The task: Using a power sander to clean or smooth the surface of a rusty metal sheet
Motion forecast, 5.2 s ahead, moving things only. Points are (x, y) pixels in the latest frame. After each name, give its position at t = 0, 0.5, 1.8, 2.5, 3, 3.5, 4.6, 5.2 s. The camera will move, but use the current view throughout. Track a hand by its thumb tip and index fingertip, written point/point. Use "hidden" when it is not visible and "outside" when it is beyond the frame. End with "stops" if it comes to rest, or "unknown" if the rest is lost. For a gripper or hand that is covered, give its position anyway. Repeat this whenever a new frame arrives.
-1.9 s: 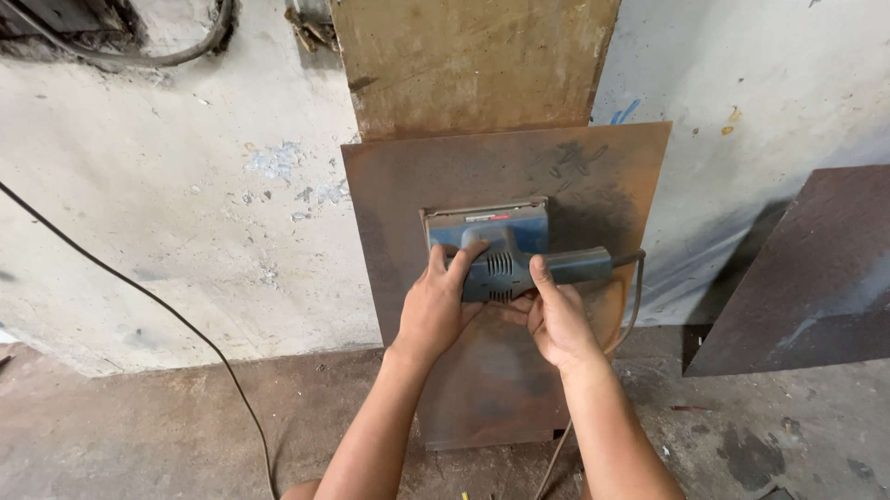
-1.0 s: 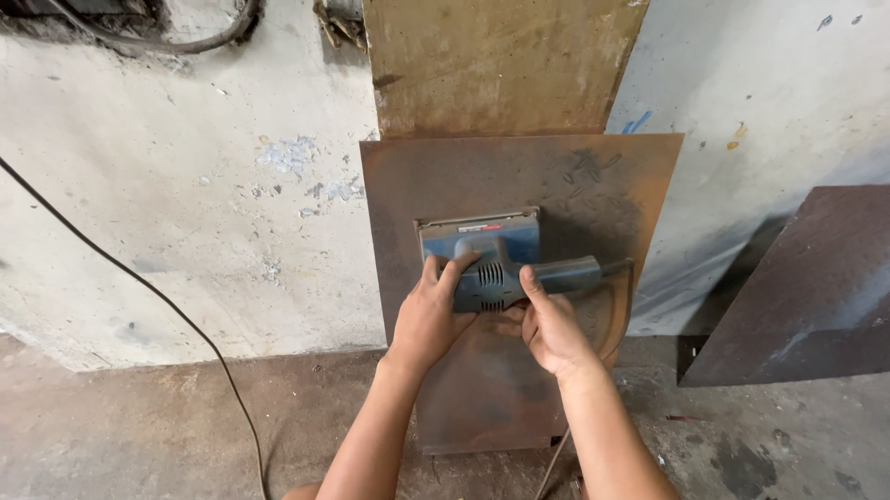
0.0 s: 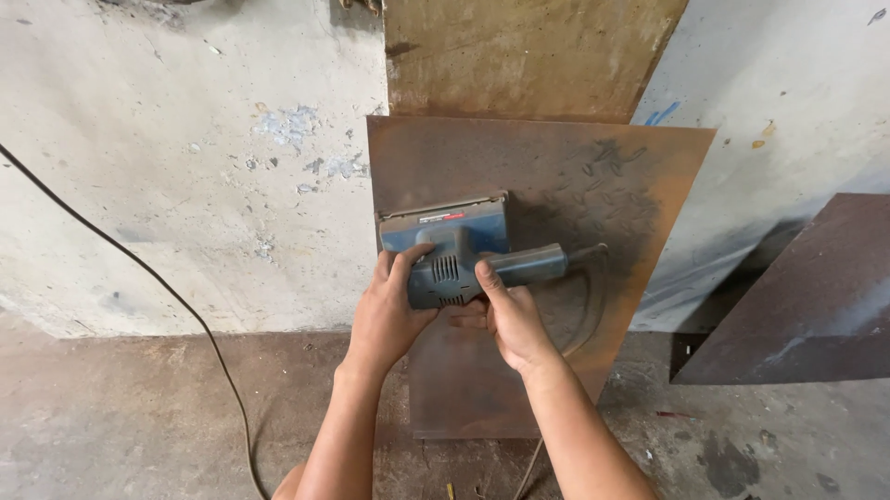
blue-grey corded power sander: (449, 254) (459, 257) (508, 244) (529, 249) (525, 245) (534, 249) (522, 251) (508, 248)
left hand: (433, 311)/(429, 245) (445, 315)/(438, 249) (486, 301)/(495, 233) (504, 307)/(518, 246) (503, 300)/(519, 240) (514, 305)/(532, 243) (501, 309)/(517, 247) (488, 305)/(501, 239)
right hand: (482, 231)/(478, 297) (484, 244)/(483, 302) (553, 245)/(528, 267) (572, 247)/(549, 266) (568, 243)/(551, 260) (578, 243)/(557, 261) (560, 244)/(544, 263) (542, 237)/(530, 252)

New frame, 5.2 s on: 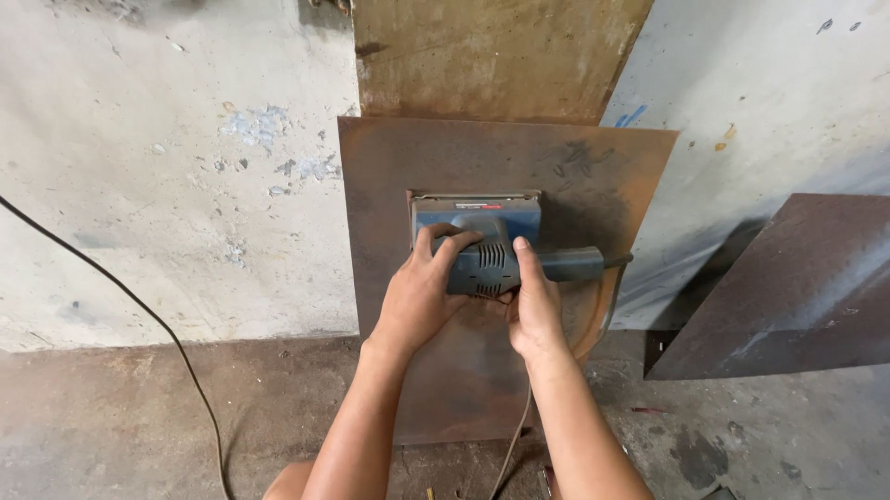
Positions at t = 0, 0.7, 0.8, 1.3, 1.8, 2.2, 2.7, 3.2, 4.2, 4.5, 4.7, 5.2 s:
blue-grey corded power sander: (484, 246) (479, 241) (477, 219) (480, 261) (487, 246) (485, 303) (488, 360) (502, 363) (499, 209) (501, 214) (497, 221) (503, 223)
left hand: (464, 303)/(476, 237) (457, 295)/(467, 228) (452, 272)/(465, 205) (459, 312)/(469, 253) (461, 297)/(476, 233) (465, 353)/(472, 297) (471, 416)/(478, 364) (472, 427)/(470, 360) (476, 239)/(462, 220) (481, 241)/(468, 219) (478, 248)/(466, 225) (486, 250)/(477, 226)
right hand: (517, 235)/(505, 250) (507, 229)/(493, 248) (509, 204)/(491, 226) (505, 255)/(494, 272) (514, 236)/(498, 258) (508, 297)/(495, 314) (518, 365)/(512, 353) (530, 367)/(525, 352) (542, 210)/(529, 198) (549, 219)/(534, 212) (548, 224)/(529, 218) (531, 240)/(519, 226)

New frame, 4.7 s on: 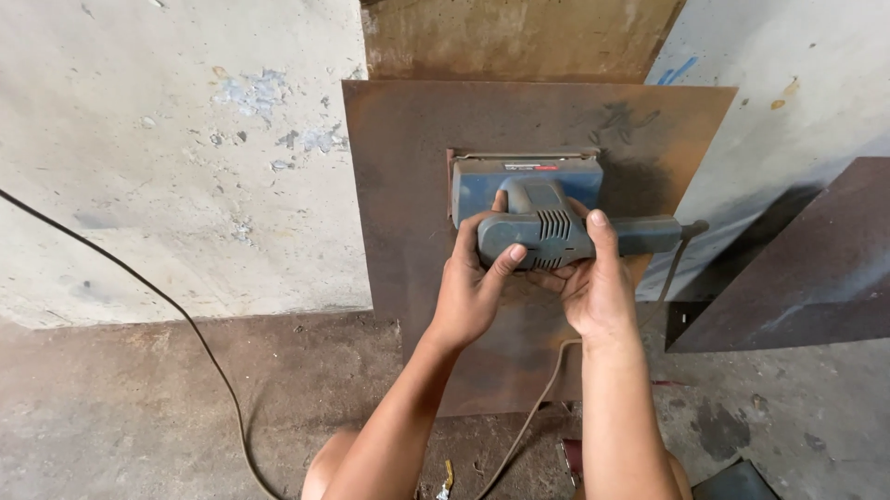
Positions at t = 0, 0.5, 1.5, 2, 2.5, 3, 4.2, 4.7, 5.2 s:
blue-grey corded power sander: (540, 210) (549, 214) (542, 228) (554, 229) (544, 229) (533, 232) (515, 245) (523, 242) (524, 243)
left hand: (523, 245)/(506, 216) (532, 248)/(519, 218) (524, 261)/(518, 227) (539, 271)/(531, 234) (520, 265)/(511, 234) (500, 268)/(497, 247) (498, 292)/(483, 273) (503, 287)/(492, 263) (507, 291)/(495, 271)
right hand: (599, 211)/(571, 202) (582, 234)/(563, 214) (570, 244)/(549, 242) (588, 245)/(568, 244) (575, 246)/(553, 249) (563, 243)/(544, 258) (540, 268)/(536, 246) (550, 264)/(542, 247) (553, 267)/(546, 241)

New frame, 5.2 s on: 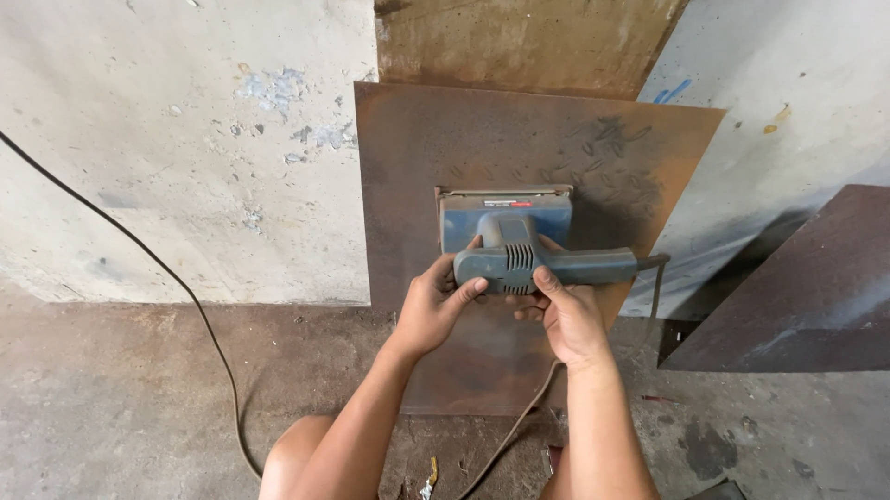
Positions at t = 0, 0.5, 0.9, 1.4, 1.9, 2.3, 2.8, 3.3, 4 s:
blue-grey corded power sander: (512, 242) (507, 245) (514, 236) (517, 232) (523, 232) (530, 232) (527, 235) (525, 237) (533, 234)
right hand: (537, 265)/(535, 243) (531, 269)/(535, 242) (541, 261)/(526, 269) (539, 248)/(538, 278) (553, 252)/(544, 284) (561, 254)/(556, 289) stops

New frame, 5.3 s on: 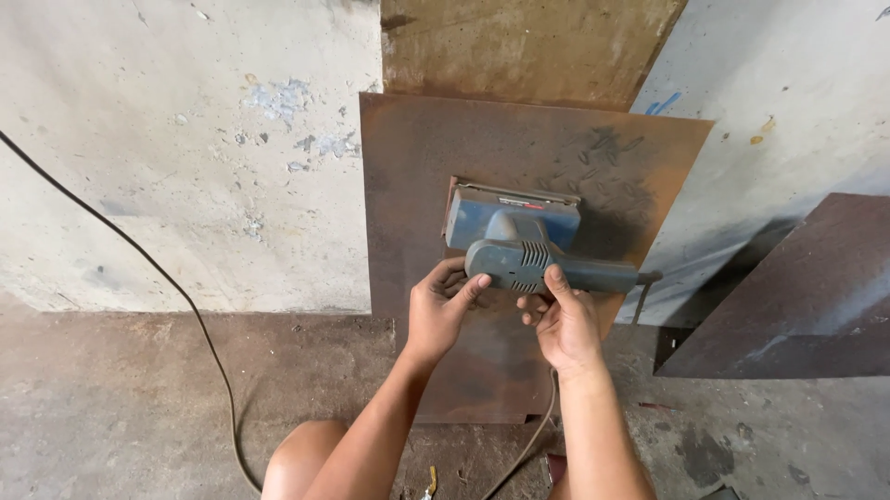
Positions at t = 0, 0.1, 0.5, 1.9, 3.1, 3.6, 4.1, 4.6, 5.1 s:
blue-grey corded power sander: (523, 237) (519, 237) (517, 240) (514, 248) (510, 265) (508, 268) (513, 277) (513, 285) (515, 291)
left hand: (489, 278)/(479, 263) (487, 277)/(477, 264) (484, 277)/(474, 265) (483, 285)/(472, 274) (501, 299)/(479, 266) (499, 308)/(479, 271) (506, 312)/(485, 279) (505, 321)/(483, 287) (509, 326)/(484, 288)
right hand: (550, 263)/(535, 279) (547, 266)/(532, 281) (541, 264)/(528, 283) (536, 272)/(521, 279) (528, 281)/(523, 296) (525, 283)/(527, 305) (533, 290)/(532, 312) (532, 300)/(531, 316) (542, 290)/(533, 314)

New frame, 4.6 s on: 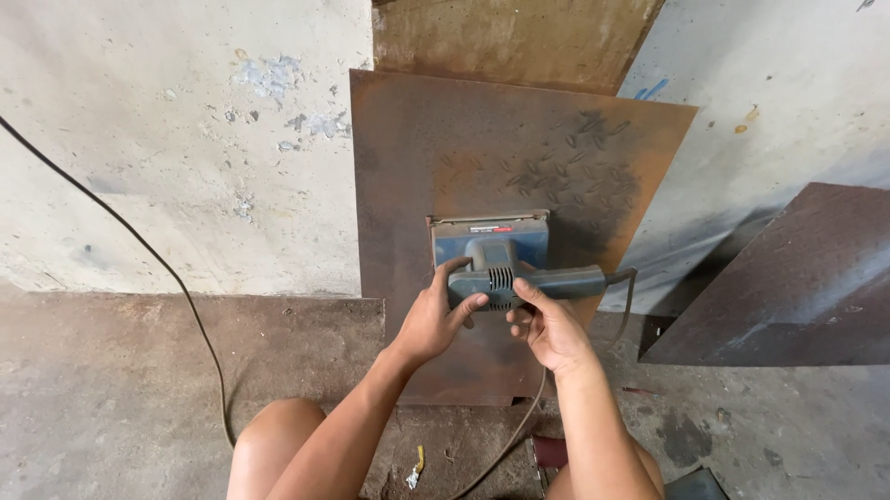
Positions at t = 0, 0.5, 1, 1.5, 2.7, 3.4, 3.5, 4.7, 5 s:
blue-grey corded power sander: (496, 262) (498, 269) (498, 276) (490, 281) (480, 288) (492, 274) (493, 266) (501, 264) (511, 267)
left hand: (487, 296)/(467, 265) (490, 302)/(468, 265) (489, 308)/(465, 273) (480, 316)/(459, 281) (470, 325)/(452, 296) (486, 309)/(463, 281) (485, 298)/(461, 273) (493, 294)/(471, 271) (495, 300)/(478, 275)
right hand: (514, 277)/(513, 293) (524, 269)/(516, 292) (523, 277)/(514, 300) (514, 284)/(509, 307) (504, 289)/(502, 310) (519, 274)/(511, 296) (520, 262)/(511, 287) (530, 262)/(517, 288) (543, 267)/(531, 289)

